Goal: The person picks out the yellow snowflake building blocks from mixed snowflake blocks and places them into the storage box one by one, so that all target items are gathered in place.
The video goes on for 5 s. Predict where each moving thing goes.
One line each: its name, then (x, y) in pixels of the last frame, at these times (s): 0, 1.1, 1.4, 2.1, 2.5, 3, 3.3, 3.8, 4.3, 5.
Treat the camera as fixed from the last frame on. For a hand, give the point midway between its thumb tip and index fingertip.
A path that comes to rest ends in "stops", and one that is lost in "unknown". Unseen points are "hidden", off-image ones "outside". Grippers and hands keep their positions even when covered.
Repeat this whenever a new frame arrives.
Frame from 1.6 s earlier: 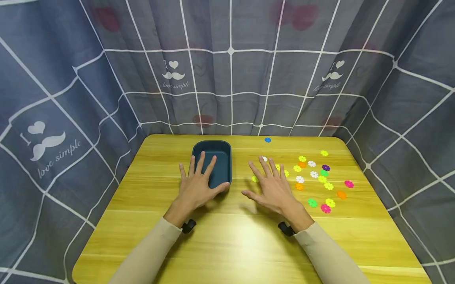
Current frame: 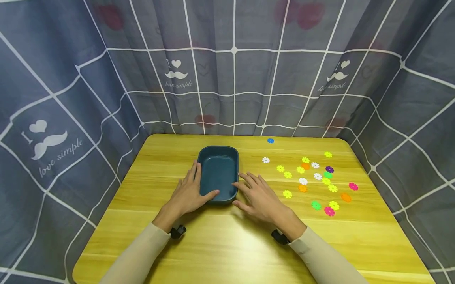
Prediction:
dark teal storage box: (218, 174) (226, 183) stops
yellow snowflake block: (258, 180) (258, 180) (258, 180) (258, 180) (258, 180) (258, 180) (258, 180) (258, 180) (257, 177) (252, 165)
left hand: (206, 178) (214, 190) stops
right hand: (231, 195) (244, 201) (251, 191) (256, 181) (255, 181) (255, 183) (254, 183) (255, 184) (255, 180) (250, 168)

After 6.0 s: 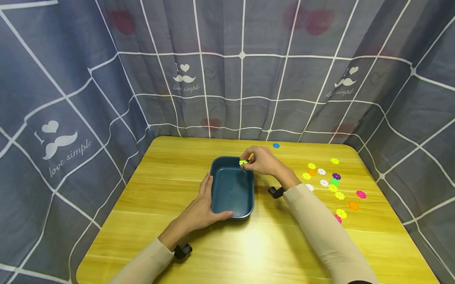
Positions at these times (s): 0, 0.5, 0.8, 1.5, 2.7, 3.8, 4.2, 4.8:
yellow snowflake block: (243, 162) (233, 161) (228, 161) (223, 161) (224, 172) stops
right hand: (239, 165) (229, 164) (224, 163) (219, 163) (222, 163) (233, 164) (235, 164) (239, 165)

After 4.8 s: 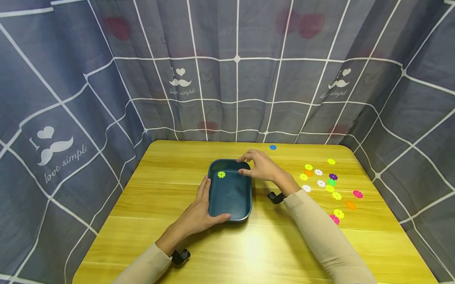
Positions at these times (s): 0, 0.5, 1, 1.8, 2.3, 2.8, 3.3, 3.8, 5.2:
right hand: (236, 168) (242, 168) (249, 170) (261, 172) (270, 175) (276, 176) (279, 177) stops

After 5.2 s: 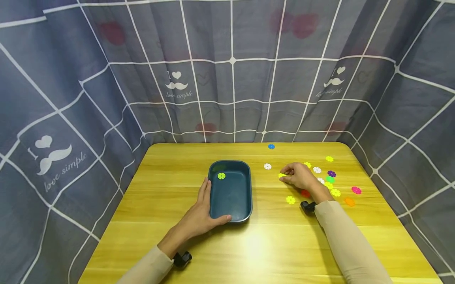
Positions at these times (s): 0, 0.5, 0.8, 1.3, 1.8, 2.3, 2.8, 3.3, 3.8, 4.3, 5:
yellow snowflake block: (282, 175) (282, 175) (281, 175) (278, 172) (274, 168) (270, 167) (265, 167) (261, 167) (258, 166) (254, 165) (247, 164)
right hand: (280, 178) (280, 178) (279, 178) (276, 175) (272, 171) (268, 170) (263, 170) (259, 169) (256, 168) (252, 168) (244, 167)

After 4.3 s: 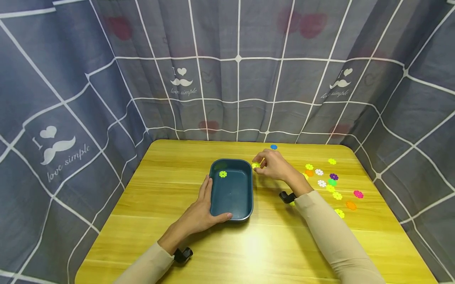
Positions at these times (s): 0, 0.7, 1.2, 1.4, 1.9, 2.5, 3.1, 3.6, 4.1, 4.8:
yellow snowflake block: (255, 165) (249, 164) (245, 164) (243, 164) (239, 164) (235, 164) (233, 164) (233, 175) stops
right hand: (253, 167) (246, 166) (241, 166) (240, 166) (236, 166) (232, 165) (230, 166) (230, 166) (231, 166) (236, 169)

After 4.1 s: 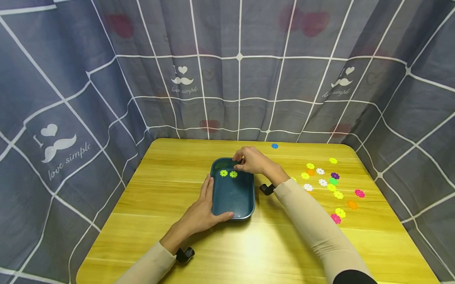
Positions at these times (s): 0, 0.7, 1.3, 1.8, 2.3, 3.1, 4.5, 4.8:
right hand: (232, 165) (237, 168) (245, 171) (252, 172) (255, 175) (263, 181) (281, 200) (285, 203)

